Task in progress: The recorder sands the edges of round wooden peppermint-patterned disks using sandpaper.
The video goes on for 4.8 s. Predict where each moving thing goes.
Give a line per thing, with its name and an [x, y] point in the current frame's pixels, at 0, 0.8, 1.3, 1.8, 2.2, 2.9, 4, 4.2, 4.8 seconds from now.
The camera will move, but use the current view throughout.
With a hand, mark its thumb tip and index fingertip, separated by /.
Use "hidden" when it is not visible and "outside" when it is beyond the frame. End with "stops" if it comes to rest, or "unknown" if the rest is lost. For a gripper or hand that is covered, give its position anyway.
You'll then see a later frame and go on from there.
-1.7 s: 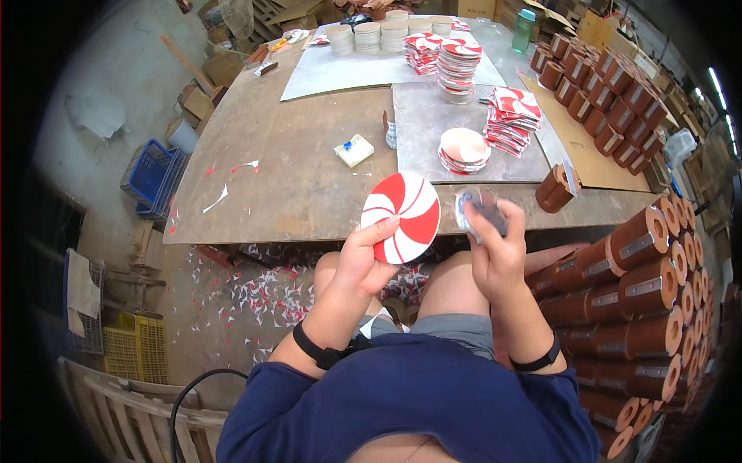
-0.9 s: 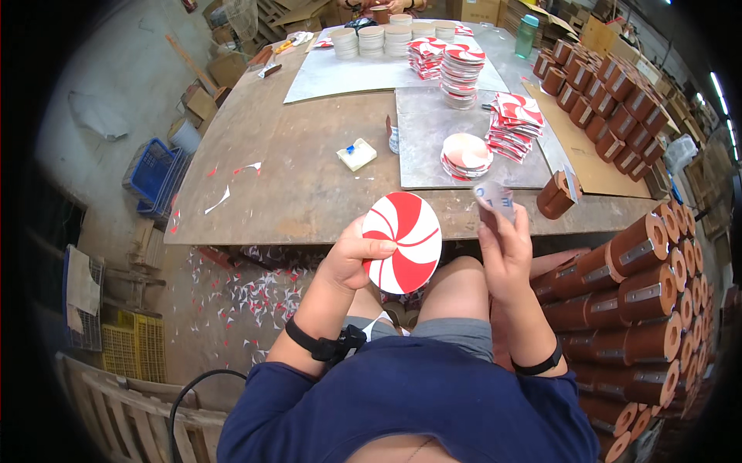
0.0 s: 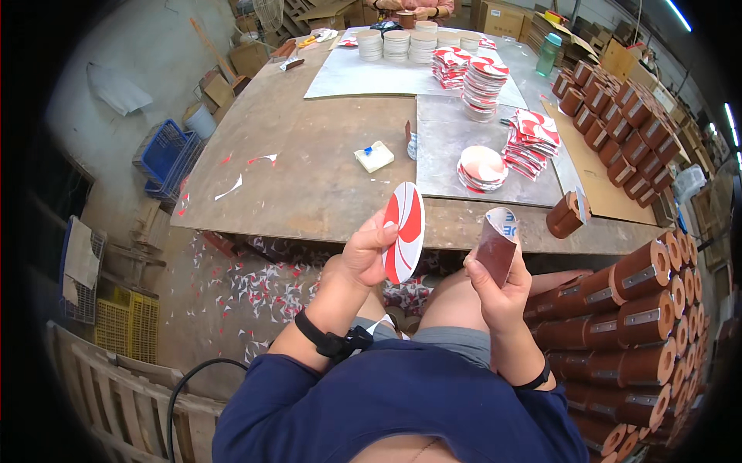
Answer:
red and white peppermint disk: [403, 233] [439, 151] [475, 61] [471, 60] [477, 62] [480, 61] [488, 63] stops
folded sandpaper: [499, 244] [530, 224] [521, 215] [509, 212] stops
left hand: [394, 226]/[410, 198] [401, 153]/[416, 150] [440, 64]/[443, 60] [452, 59]/[439, 52] [466, 71]/[448, 50] [468, 70]/[458, 56] [468, 84]/[460, 65] [471, 89]/[464, 69] [497, 108]/[493, 85]
right hand: [468, 268]/[478, 239] [513, 235]/[520, 224] [511, 229]/[517, 212] [500, 226]/[511, 208] stops

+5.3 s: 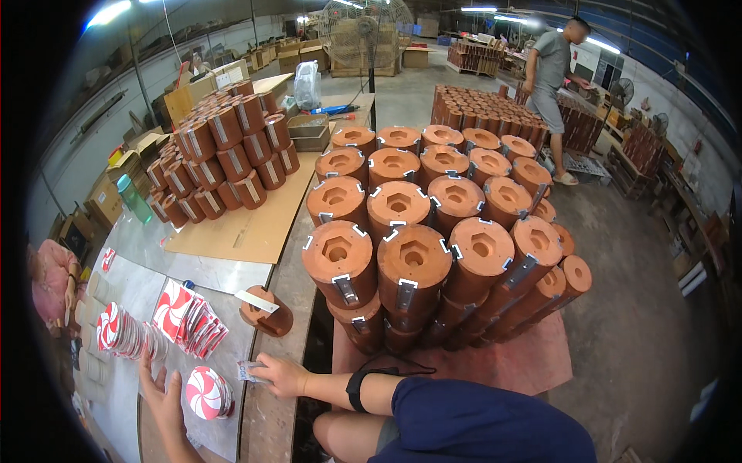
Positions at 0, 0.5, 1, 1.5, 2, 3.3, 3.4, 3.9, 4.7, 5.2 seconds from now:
red and white peppermint disk: [205, 392] [205, 392] [205, 392] [205, 392] [209, 386] [191, 385] [204, 411] [282, 447] [261, 449] outside
folded sandpaper: [253, 372] [252, 370] [265, 368] [260, 359] [260, 359] [261, 357] [260, 352] [261, 347] [265, 348] [258, 352]
left hand: [173, 376]/[143, 349] [218, 435]/[181, 414] outside/[226, 461] [247, 448]/[221, 441] [208, 399]/[211, 408] [217, 389]/[173, 391] [205, 420]/[203, 409] [269, 454]/[270, 445] [262, 459]/[259, 444] outside
right hand: [269, 385]/[251, 372] [271, 384]/[253, 370] [279, 377]/[259, 366] [272, 369]/[255, 361] [273, 370]/[256, 361] [274, 367]/[257, 359] [271, 360]/[255, 354] [265, 350]/[253, 343] [274, 355]/[258, 349] [268, 361]/[253, 353]

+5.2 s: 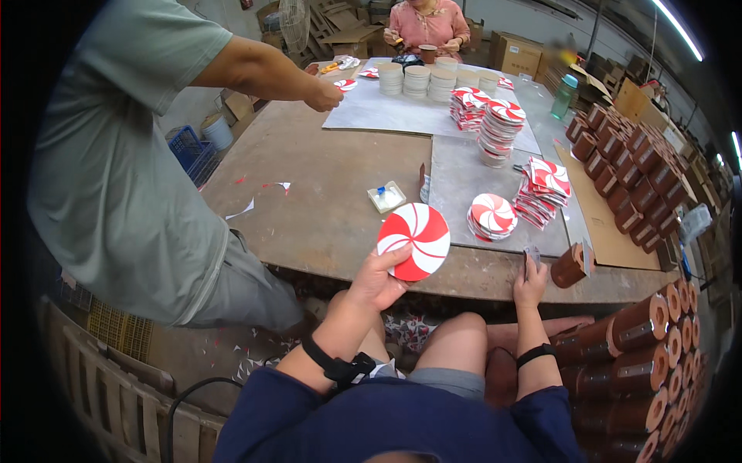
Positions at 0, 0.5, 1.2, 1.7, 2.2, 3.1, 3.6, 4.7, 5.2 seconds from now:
red and white peppermint disk: [413, 242] [414, 281] [406, 294] [408, 298] [419, 299] [434, 277] [434, 284] [417, 266] [418, 271]
folded sandpaper: [531, 260] [499, 264] [466, 308] [506, 287] [488, 292] [490, 294] [491, 292] [491, 283] [465, 296]
left hand: [408, 245]/[414, 228] [408, 282]/[415, 254] [402, 298]/[412, 270] [408, 297]/[421, 272] [422, 301]/[430, 275] [437, 292]/[439, 278] [439, 291]/[442, 273] [414, 266]/[423, 254] [414, 274]/[425, 261]
right hand: [524, 269]/[530, 256] [489, 288]/[487, 262] [476, 319]/[458, 299] [490, 299]/[498, 277] [464, 307]/[482, 281] [467, 295]/[488, 278] [467, 300]/[492, 277] [477, 303]/[473, 276] [459, 310]/[452, 286]

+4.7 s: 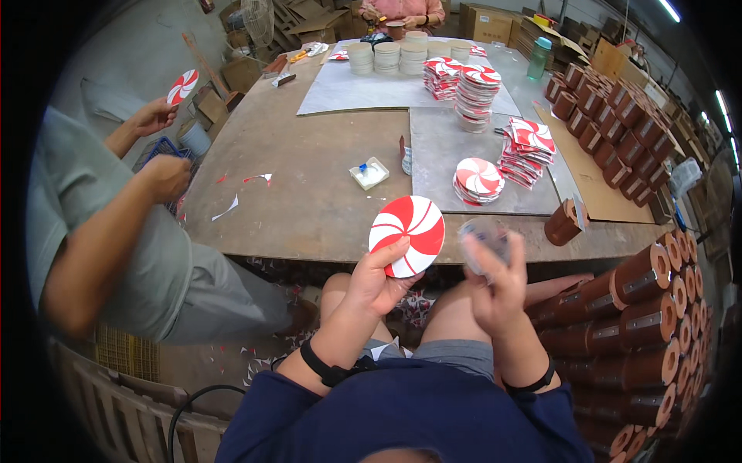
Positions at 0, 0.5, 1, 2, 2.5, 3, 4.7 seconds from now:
red and white peppermint disk: [406, 236] [408, 241] [409, 248] [417, 256] [413, 262] [417, 274] [408, 276]
folded sandpaper: [485, 245] [460, 263] [479, 255] [480, 276] [480, 255] [475, 274] [483, 269]
left hand: [403, 238]/[411, 225] [404, 246]/[414, 231] [407, 250]/[412, 234] [413, 262]/[419, 243] [410, 268]/[417, 248] [409, 281]/[422, 258] [397, 282]/[415, 259]
right hand: [473, 267]/[465, 239] [456, 278]/[445, 253] [468, 273]/[463, 252] [470, 286]/[465, 262] [470, 281]/[464, 258] [468, 286]/[461, 264] [464, 288]/[460, 268]

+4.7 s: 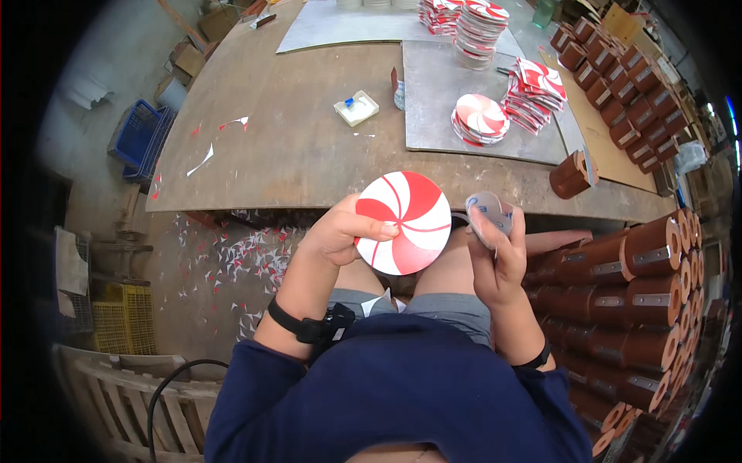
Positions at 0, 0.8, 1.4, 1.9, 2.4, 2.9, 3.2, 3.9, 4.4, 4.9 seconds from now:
red and white peppermint disk: [401, 222] [405, 197] [407, 200] [408, 199] [428, 192] [386, 180] [384, 180] [411, 185] [415, 191] [402, 191]
folded sandpaper: [489, 216] [477, 200] [471, 208] [488, 205] [452, 223] [461, 213] [457, 213] [492, 204] [458, 223] [454, 225]
left hand: [387, 230]/[408, 201] [403, 194]/[408, 179] [407, 200]/[418, 182] [408, 199]/[409, 178] [421, 195]/[433, 185] [377, 173]/[390, 170] [379, 176]/[391, 169] [411, 185]/[414, 166] [411, 190]/[419, 175] [401, 187]/[406, 172]
right hand: [466, 237]/[463, 214] [456, 220]/[456, 204] [457, 229]/[454, 204] [473, 229]/[474, 200] [462, 240]/[459, 217] [452, 229]/[460, 205] [450, 228]/[454, 201] [476, 221]/[481, 197] [455, 239]/[447, 211] [456, 241]/[447, 220]

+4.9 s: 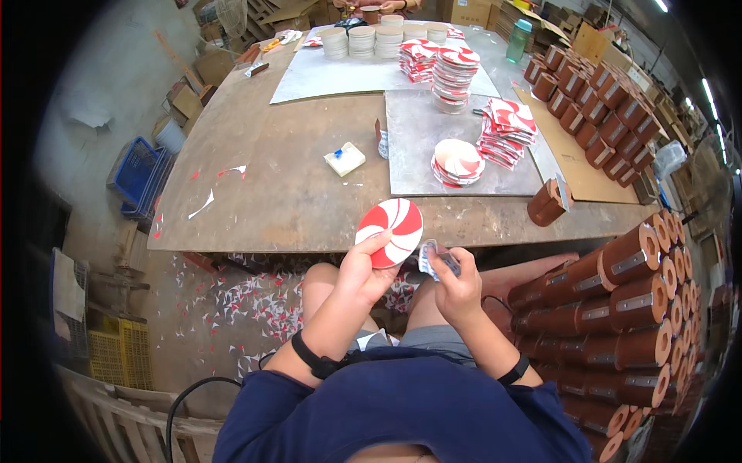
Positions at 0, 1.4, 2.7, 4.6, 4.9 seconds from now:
red and white peppermint disk: [390, 233] [401, 257] [397, 236] [381, 249] [380, 237]
folded sandpaper: [438, 260] [458, 239] [447, 250] [441, 240] [472, 232]
left hand: [388, 229]/[393, 216] [404, 260]/[407, 234] [394, 244]/[395, 223] [376, 264]/[384, 224] [375, 249]/[381, 209]
right hand: [441, 275]/[431, 256] [440, 255]/[447, 239] [440, 263]/[432, 244] [437, 265]/[436, 240] [453, 253]/[464, 226]

